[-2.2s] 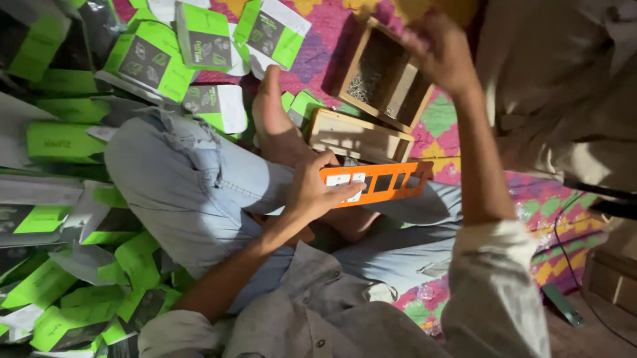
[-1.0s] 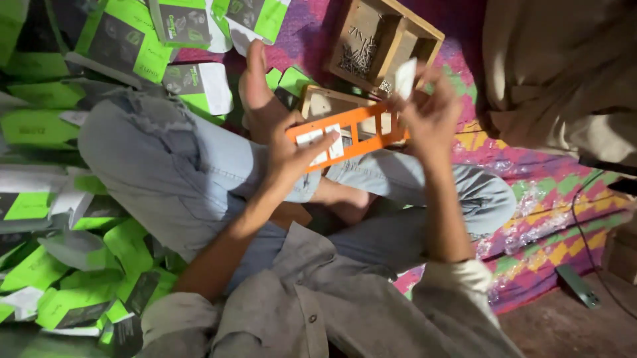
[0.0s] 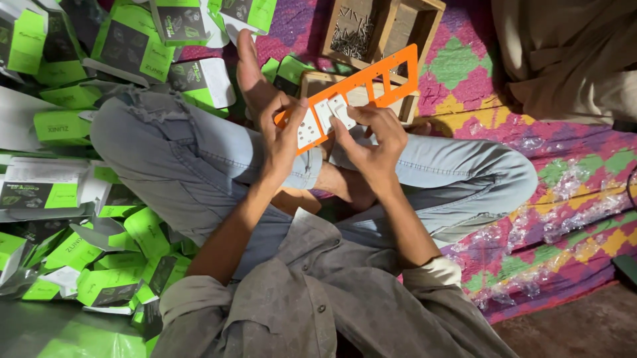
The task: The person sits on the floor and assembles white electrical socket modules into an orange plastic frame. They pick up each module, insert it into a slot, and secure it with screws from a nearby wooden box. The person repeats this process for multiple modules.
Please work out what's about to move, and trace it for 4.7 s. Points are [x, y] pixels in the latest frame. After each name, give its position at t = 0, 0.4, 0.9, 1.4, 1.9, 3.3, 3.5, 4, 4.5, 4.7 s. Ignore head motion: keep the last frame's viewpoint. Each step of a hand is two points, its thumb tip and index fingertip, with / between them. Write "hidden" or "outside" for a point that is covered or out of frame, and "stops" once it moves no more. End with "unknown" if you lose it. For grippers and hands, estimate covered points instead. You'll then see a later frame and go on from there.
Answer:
orange plastic frame: [348, 99] [349, 99] [359, 133] [342, 134] [346, 130] [338, 124] [338, 126] [335, 120] [332, 119] [341, 117]
white switch module: [341, 111] [335, 109] [352, 135] [345, 133] [346, 130] [337, 128] [337, 130] [332, 127] [331, 123] [338, 119]
left hand: [302, 103]/[297, 110] [299, 104]/[287, 99] [322, 118]/[309, 108] [316, 117]/[310, 112] [315, 115]/[299, 105] [315, 114]/[302, 127] [315, 113]/[299, 126] [312, 113]/[295, 124] [311, 112]/[294, 92] [336, 148]/[337, 103]
right hand: [337, 120]/[353, 111] [341, 116]/[352, 111] [370, 43]/[366, 29] [350, 40]/[351, 24] [378, 82]/[379, 82] [346, 124]/[346, 116] [344, 124]/[346, 118] [335, 118]/[348, 105] [335, 114]/[361, 116] [339, 106]/[365, 114]

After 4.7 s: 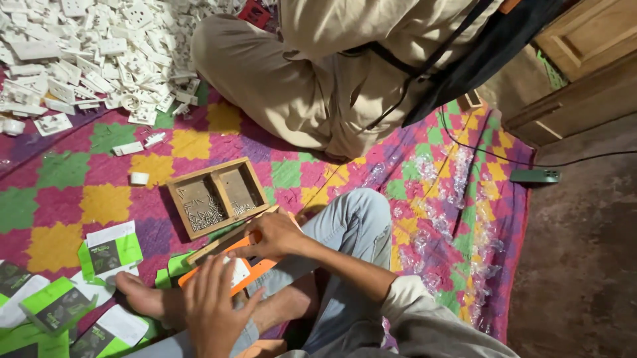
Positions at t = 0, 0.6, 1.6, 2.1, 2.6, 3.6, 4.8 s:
orange plastic frame: [242, 265] [260, 258] [237, 238] [178, 252] [179, 259] [176, 254] [175, 253]
white switch module: [241, 268] [249, 267] [229, 261] [192, 266] [190, 271] stops
left hand: [256, 289]/[228, 260] [263, 285]/[236, 256] [236, 280]/[216, 262] [172, 281]/[156, 259] [174, 280]/[113, 278] [144, 272]/[98, 261] [133, 280]/[108, 260]
right hand: [234, 260]/[260, 247] [244, 253]/[255, 241] [448, 208]/[397, 129] [253, 209]/[239, 200] [241, 203]/[241, 203] [236, 208]/[223, 191] [232, 211]/[228, 204]

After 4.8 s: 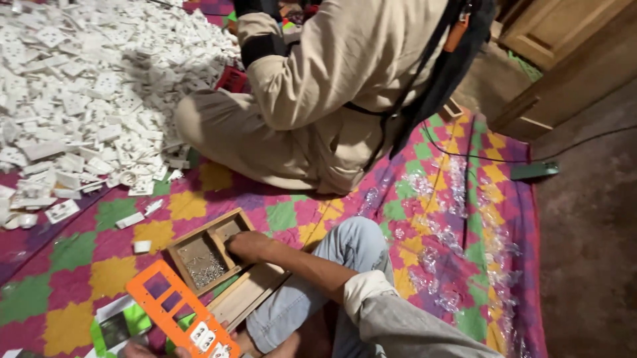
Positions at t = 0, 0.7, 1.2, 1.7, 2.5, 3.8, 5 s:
orange plastic frame: [182, 315] [185, 319] [185, 319] [186, 317] [186, 320] [159, 331] [167, 335]
white switch module: [199, 332] [202, 331] [201, 331] [202, 329] [201, 330] [178, 338] [185, 345]
left hand: [141, 351]/[119, 333] [145, 344]/[152, 323] [164, 341]/[132, 335] [165, 337]/[162, 324] [183, 346]/[157, 339] outside/[172, 324] outside/[188, 331]
right hand: [237, 262]/[233, 255] [243, 259]/[238, 255] [242, 256]/[237, 251] [241, 254]/[235, 250] [240, 254]/[231, 254] outside outside

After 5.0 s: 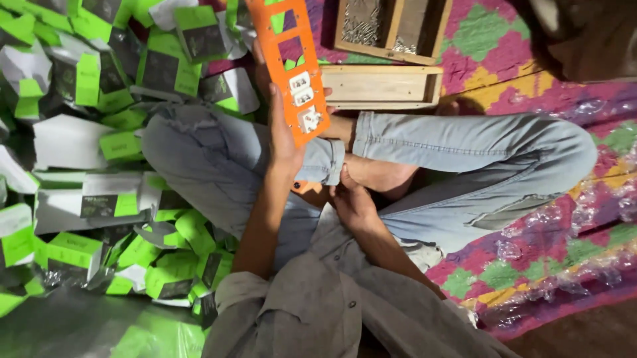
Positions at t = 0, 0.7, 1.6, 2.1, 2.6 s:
orange plastic frame: [292, 60] [291, 68] [274, 52] [276, 51] [286, 52]
white switch module: [300, 83] [297, 84] [288, 80] [287, 76] [295, 75]
left hand: [268, 88]/[307, 72] [265, 87]/[309, 74] [258, 84]/[290, 68] [257, 83]/[284, 64] [269, 76]/[299, 63]
right hand: [351, 171]/[342, 172] [350, 166]/[341, 169] [338, 159]/[333, 162] [361, 153]/[354, 167] outside/[574, 300]

